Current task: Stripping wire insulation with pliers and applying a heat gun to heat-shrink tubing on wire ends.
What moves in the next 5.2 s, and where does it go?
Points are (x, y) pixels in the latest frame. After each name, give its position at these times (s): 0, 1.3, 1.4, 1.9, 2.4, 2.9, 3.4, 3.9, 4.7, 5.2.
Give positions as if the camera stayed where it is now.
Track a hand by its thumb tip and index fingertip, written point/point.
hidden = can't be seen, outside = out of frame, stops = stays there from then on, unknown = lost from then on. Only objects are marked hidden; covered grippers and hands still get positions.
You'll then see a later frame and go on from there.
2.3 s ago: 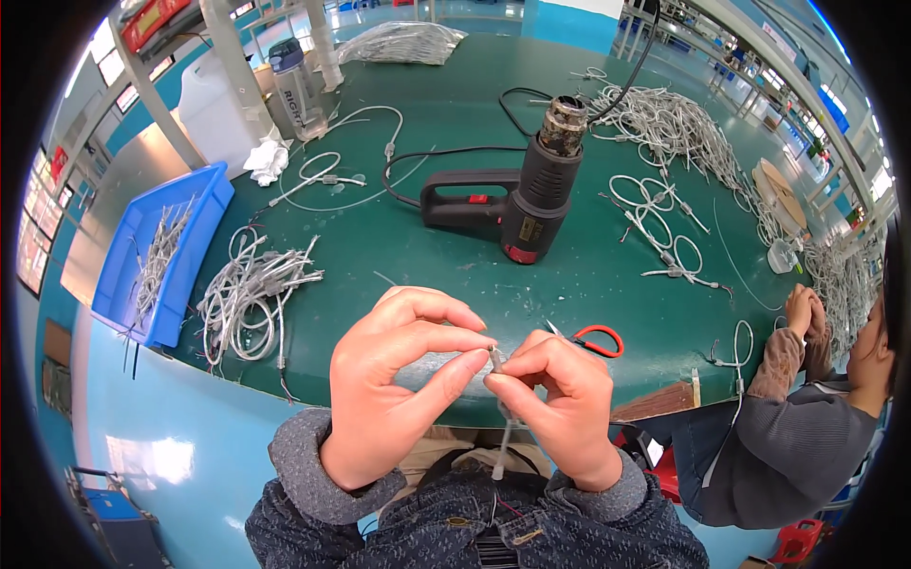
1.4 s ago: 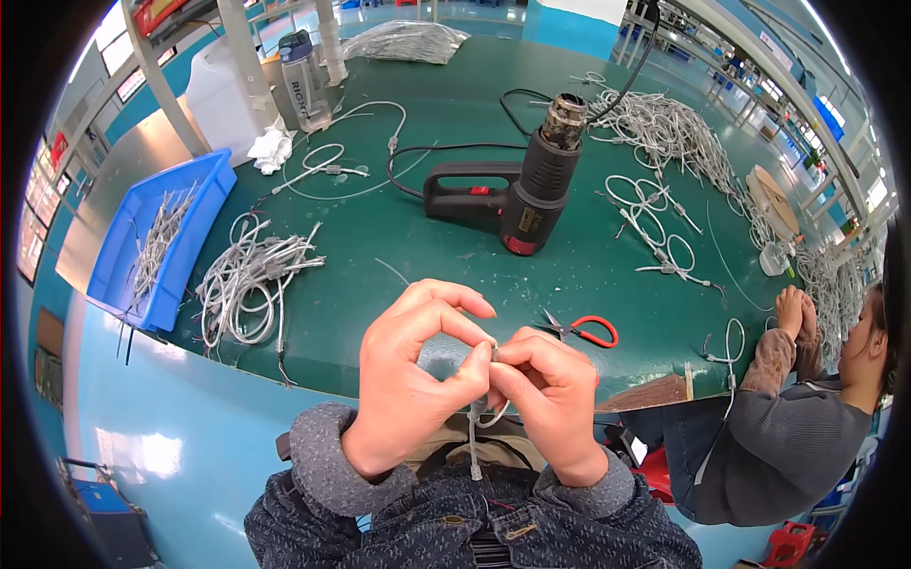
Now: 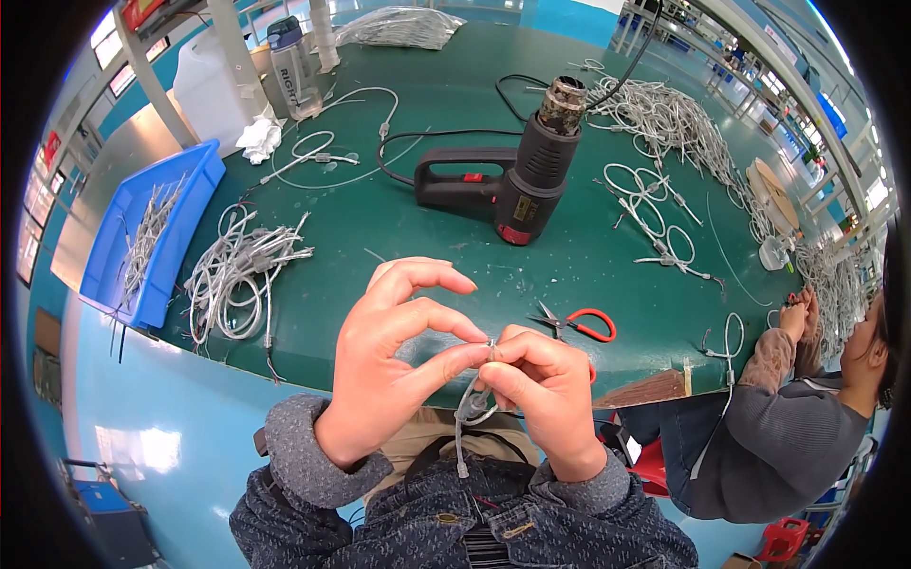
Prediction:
grey cable with connector: (474, 401) (471, 429) (471, 429) (475, 420) (482, 417) (484, 414) (465, 411) (472, 374) (477, 367) (473, 359)
left hand: (474, 360)/(467, 340) (468, 403)/(447, 388) (470, 401)/(449, 387) (467, 391)/(456, 380) (469, 366)/(477, 351) (475, 371)/(488, 351) (475, 368)/(484, 348) (469, 383)/(477, 378) (471, 377)/(482, 376) (465, 369)/(479, 373)
right hand: (486, 369)/(485, 370) (472, 402)/(476, 415) (473, 402)/(478, 414) (480, 392)/(484, 402) (497, 365)/(478, 390) (497, 356)/(472, 380) (491, 353)/(478, 347) (499, 365)/(504, 346) (494, 363)/(502, 355) (521, 347)/(521, 337)

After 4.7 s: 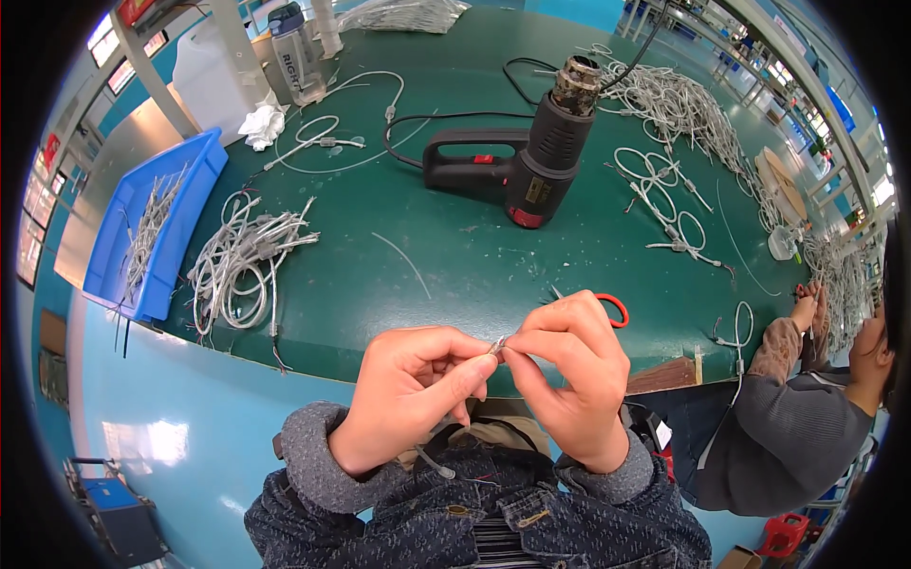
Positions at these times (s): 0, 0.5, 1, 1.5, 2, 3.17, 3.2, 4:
grey cable with connector: (491, 353) (486, 345) (351, 320) (367, 296) (422, 302) (461, 326) (461, 327) (430, 324)
red-handled scissors: (609, 309) (609, 309) (578, 311) (591, 307) (603, 297) (603, 297) (603, 297) (599, 306)
small clear heat-shrink tube piece: hidden hidden hidden hidden (521, 271) (492, 323) (492, 324) hidden
left hand: (485, 363)/(495, 362) (478, 356)/(493, 360) (352, 335)/(367, 335) (357, 303)/(368, 303) (412, 311)/(422, 311) (479, 336)/(483, 324) (478, 338)/(482, 324) (475, 332)/(473, 326)
right hand: (509, 349)/(517, 340) (536, 332)/(537, 322) (593, 336)/(582, 310) (611, 326)/(602, 298) (537, 290)/(533, 276) (504, 314)/(500, 308) (503, 315)/(499, 307) (624, 320)/(619, 291)

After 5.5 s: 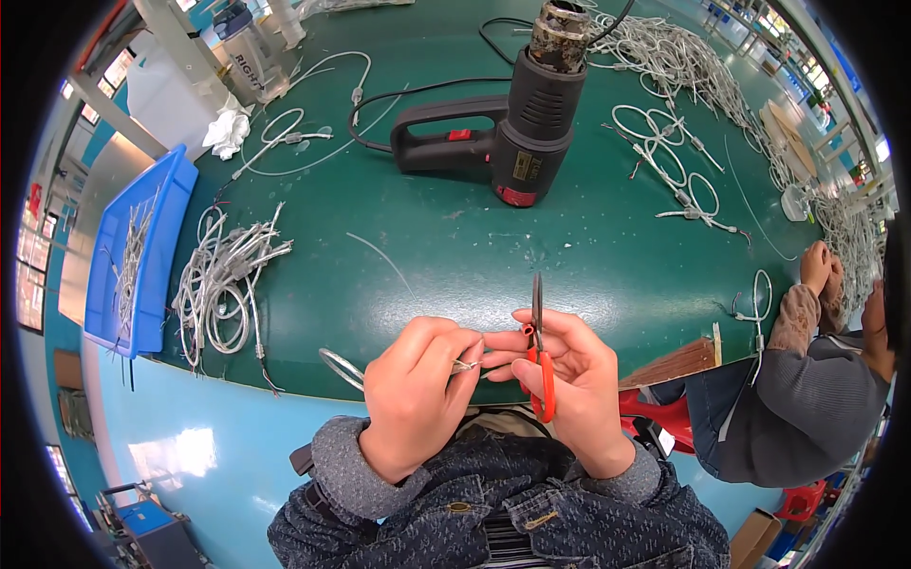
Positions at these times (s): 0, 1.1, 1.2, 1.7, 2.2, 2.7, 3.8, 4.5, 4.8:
grey cable with connector: (458, 367) (451, 364) (452, 369) (466, 383) (401, 367) (406, 370) (412, 355) (428, 343) (438, 340)
red-handled scissors: (538, 353) (525, 353) (524, 355) (516, 353) (499, 362) (494, 365) (514, 373) (627, 297) (627, 297)
small clear heat-shrink tube piece: hidden hidden hidden hidden (468, 343) (471, 346) (478, 339) (493, 335) (499, 334)
left hand: (473, 351)/(470, 339) (479, 354)/(491, 335) (480, 356)/(491, 338) (478, 359)/(484, 347) (455, 347)/(452, 341) (459, 349)/(454, 339) (464, 345)/(458, 341) (486, 344)/(487, 345) (489, 342)/(490, 341)
right hand: (513, 363)/(515, 310) (497, 349)/(504, 302) (497, 350)/(504, 304) (498, 355)/(500, 306) (488, 380)/(491, 330) (487, 374)/(487, 328) (512, 367)/(514, 324) (508, 356)/(504, 333) (507, 343)/(510, 336)

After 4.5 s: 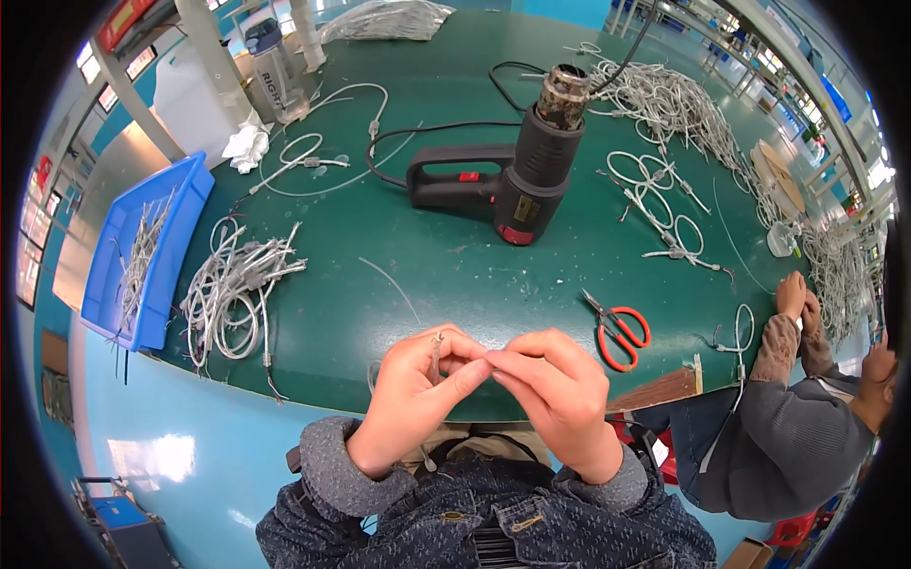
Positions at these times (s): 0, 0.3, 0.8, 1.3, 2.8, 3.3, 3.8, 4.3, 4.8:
grey cable with connector: (434, 358) (443, 356) (467, 352) (487, 349) (488, 356) (491, 358) (493, 356) (492, 359) (495, 374)
small clear heat-shrink tube piece: (492, 355) (498, 354) (505, 353) (503, 345) (500, 350) (503, 355) (506, 349) (502, 354) (507, 369)
right hand: (504, 374)/(503, 351) (504, 362)/(508, 355) (523, 343)/(518, 337) (517, 345)/(511, 339) (516, 350)/(509, 347) (519, 351)/(515, 351) (520, 351)/(516, 348) (516, 354)/(511, 351) (522, 352)/(507, 360)

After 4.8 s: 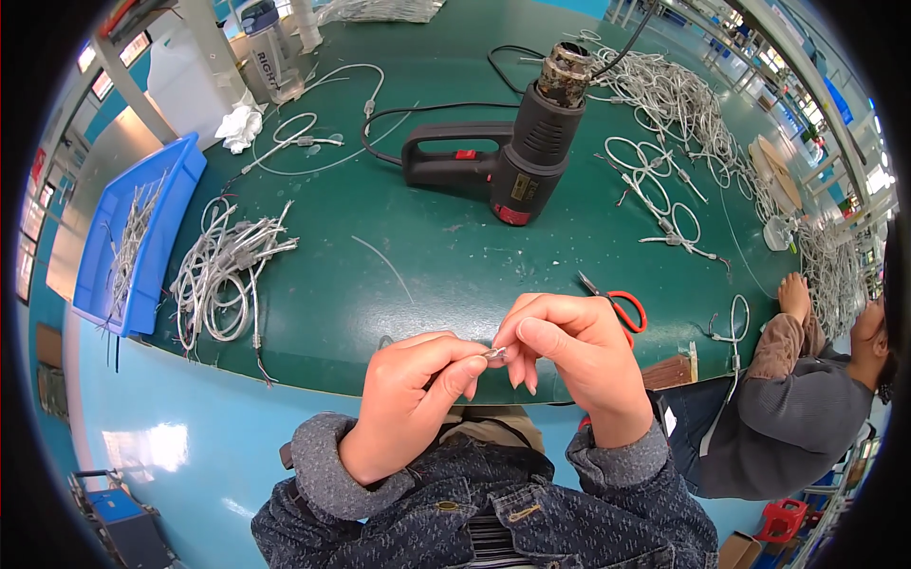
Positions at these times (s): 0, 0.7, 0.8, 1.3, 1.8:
grey cable with connector: (490, 354) (496, 384) (494, 389) (493, 392) (456, 267)
left hand: (478, 358)/(492, 358) (481, 390)/(479, 402) (483, 392)/(480, 400) (484, 396)/(480, 400) (446, 283)/(471, 252)
right hand: (519, 332)/(503, 340) (497, 360)/(493, 374) (498, 362)/(493, 380) (500, 367)/(484, 377) (591, 317)/(574, 288)

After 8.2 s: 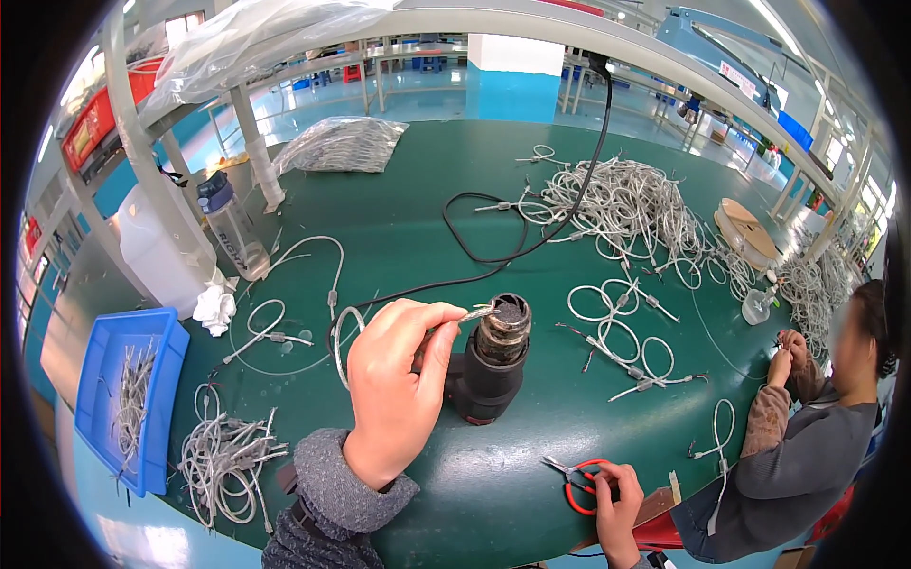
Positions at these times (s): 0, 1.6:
grey cable with connector: (463, 317) (208, 474)
left hand: (449, 326)/(453, 314) (219, 447)/(217, 437)

